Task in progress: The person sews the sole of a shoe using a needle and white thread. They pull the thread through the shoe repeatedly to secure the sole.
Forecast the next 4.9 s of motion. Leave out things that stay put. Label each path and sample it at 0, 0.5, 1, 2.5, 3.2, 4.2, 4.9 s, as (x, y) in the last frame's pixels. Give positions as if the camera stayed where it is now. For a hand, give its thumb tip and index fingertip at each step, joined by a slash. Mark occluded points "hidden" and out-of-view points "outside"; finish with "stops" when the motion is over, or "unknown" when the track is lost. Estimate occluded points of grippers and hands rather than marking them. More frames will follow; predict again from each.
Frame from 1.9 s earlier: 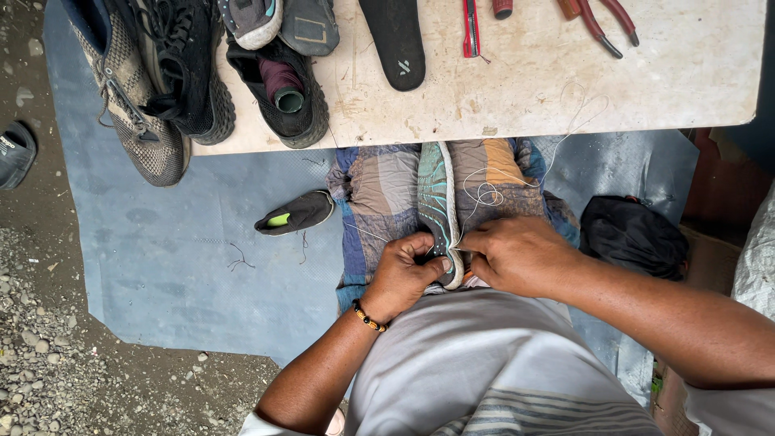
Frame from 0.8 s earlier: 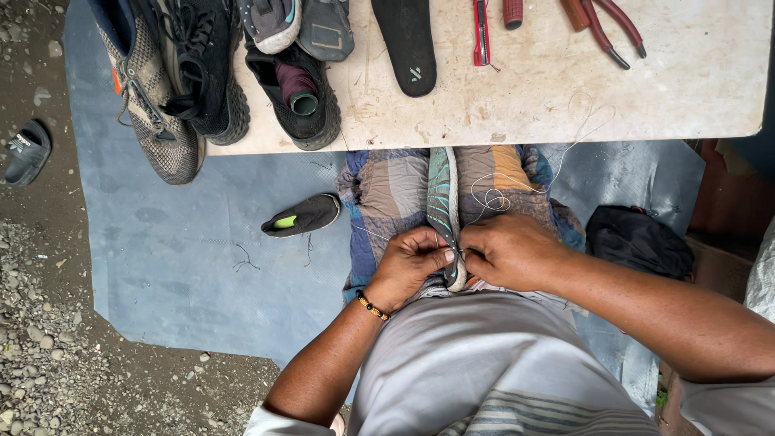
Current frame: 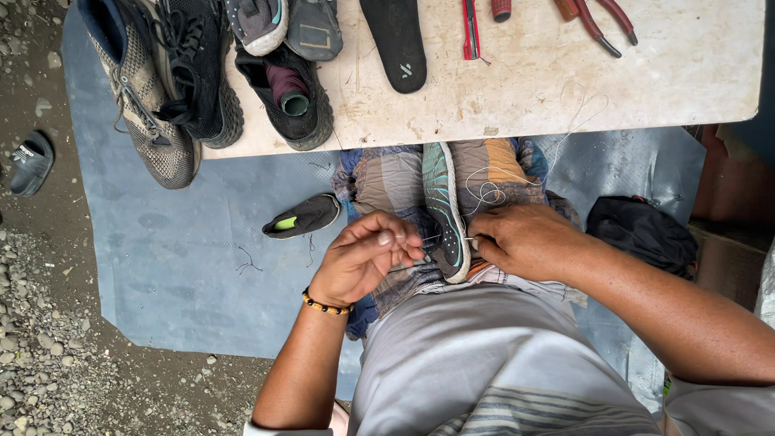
gray and teal shoe with white sole: (444, 211) (444, 211) (440, 209) (443, 210) (451, 272) (451, 272) (441, 212)
wooden-handled stitching awl: (470, 240) (472, 241) (496, 227) (497, 239) (500, 230) (503, 229) (495, 230)
white thread: (484, 194) (485, 195) (486, 197) (478, 226) (506, 187) (510, 180) (471, 231)
left hand: (391, 234)/(400, 232) (431, 253)/(444, 241) (453, 270)/(433, 226) (419, 231)/(420, 201) (509, 213)/(506, 204) (504, 179)/(512, 158) (434, 244)/(433, 233)
right hand: (475, 245)/(479, 241) (473, 246)/(490, 238) (495, 234)/(489, 243) (496, 244)/(487, 238) (472, 238)/(473, 226) (480, 233)/(474, 227) (479, 239)/(485, 240)

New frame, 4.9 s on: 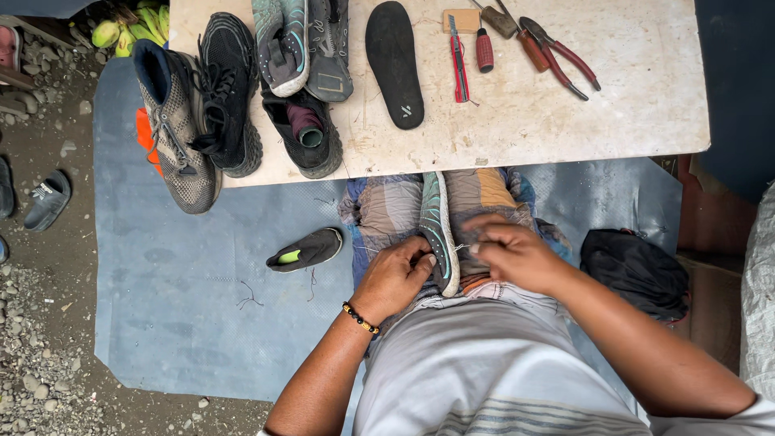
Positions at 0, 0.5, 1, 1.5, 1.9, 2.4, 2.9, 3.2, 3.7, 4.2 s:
wooden-handled stitching awl: (487, 246) (476, 253) (467, 258) (482, 268) (481, 244) (524, 229) (525, 236) (487, 254) stops
white thread: (465, 246) (463, 249) (427, 254) (466, 247) (469, 240) (493, 213) (483, 224) (468, 226) stops
left hand: (432, 260)/(431, 251) (424, 258)/(417, 255) (401, 254)/(380, 266) (451, 268)/(442, 256) (456, 271)/(449, 260) (458, 259)/(450, 256) (453, 277)/(448, 268) (447, 271)/(445, 265) (452, 273)/(449, 264) (446, 279)/(445, 266)
right hand: (473, 254)/(479, 255) (446, 263)/(473, 256) (447, 263)/(474, 263) (459, 287)/(457, 245) (462, 255)/(456, 234) (513, 240)/(525, 233) (527, 251)/(523, 233) (489, 263)/(474, 241) (479, 258)/(462, 243) (480, 260)/(459, 246)

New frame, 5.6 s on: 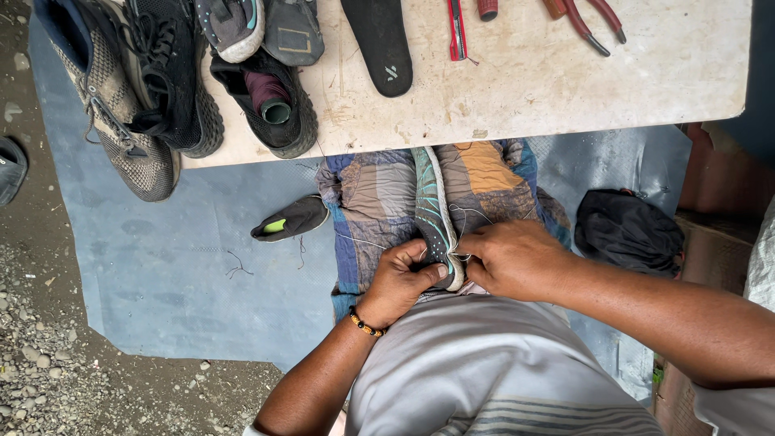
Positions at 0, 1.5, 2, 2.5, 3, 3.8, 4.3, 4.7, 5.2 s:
gray and teal shoe with white sole: (436, 216) (442, 216) (437, 214) (438, 213) (435, 217) (435, 220) (427, 212) (448, 330) (448, 330)
wooden-handled stitching awl: (463, 256) (469, 246) (479, 239) (484, 245) (482, 231) (490, 247) (562, 286) (533, 245) (504, 243)
white thread: (466, 218) (467, 225) (465, 233) (416, 226) (467, 232) (471, 246) (511, 265) (478, 200) (466, 210)
left hand: (446, 270)/(445, 250) (434, 259)/(446, 247) (464, 274)/(439, 227) (385, 226)/(391, 206) (431, 261)/(419, 217) (436, 264)/(425, 217) (469, 252)/(473, 240) (474, 225)/(475, 216) (464, 224)/(463, 194)
right hand: (468, 267)/(469, 259) (474, 247)/(487, 247) (481, 246)/(474, 247) (455, 266)/(471, 243) (483, 233)/(474, 224) (493, 249)/(483, 249) (540, 323)/(518, 276) (531, 261)/(530, 243) (467, 241)/(469, 239)

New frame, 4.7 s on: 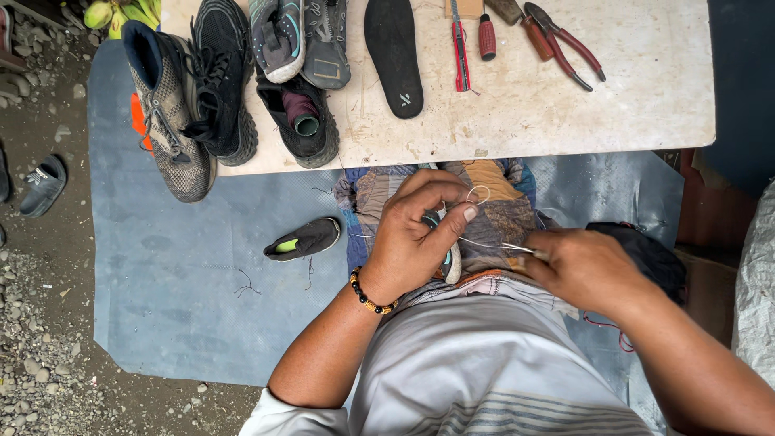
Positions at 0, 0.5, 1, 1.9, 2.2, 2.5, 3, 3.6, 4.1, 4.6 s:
gray and teal shoe with white sole: (446, 242) (446, 242) (446, 242) (446, 242) (446, 242) (446, 242) (436, 220) (436, 214) stops
wooden-handled stitching awl: (528, 251) (499, 236) (515, 246) (517, 217) (566, 202) (496, 260) (476, 236) (477, 237) (471, 251) (468, 250)
white thread: (477, 201) (465, 201) (483, 211) (488, 206) (510, 192) (493, 214) (465, 229) (466, 237) (458, 247) (434, 245)
left hand: (470, 207)/(472, 201) (462, 204)/(462, 180) (465, 226)/(465, 223) (441, 193)/(442, 181) (473, 224)/(473, 220) (481, 186)/(483, 154) (422, 247)/(422, 235) (430, 244)/(431, 240) (413, 243)/(390, 251) (398, 240)/(378, 253)
right hand: (526, 264)/(526, 249) (467, 235)/(469, 233) (478, 247)/(485, 206) (476, 216)/(473, 206) (524, 201)/(522, 184) (486, 272)/(491, 268) (468, 249)/(459, 224) (455, 250)/(468, 222) (447, 261)/(480, 259) (449, 259)/(479, 259)

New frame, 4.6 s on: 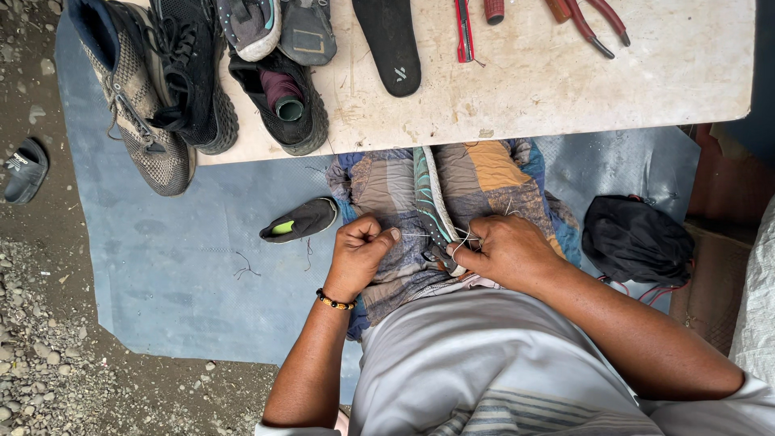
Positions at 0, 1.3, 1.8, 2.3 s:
wooden-handled stitching awl: (472, 242) (518, 231) (498, 246) (530, 247)
white thread: (436, 237) (486, 221) (502, 220) (494, 225)
left hand: (397, 232)/(376, 248) (458, 254)/(452, 241) (452, 246)/(452, 239) (446, 252)/(451, 243)
right hand: (452, 253)/(484, 251) (518, 240)/(513, 222) (497, 252)/(479, 239) (525, 258)/(525, 218)

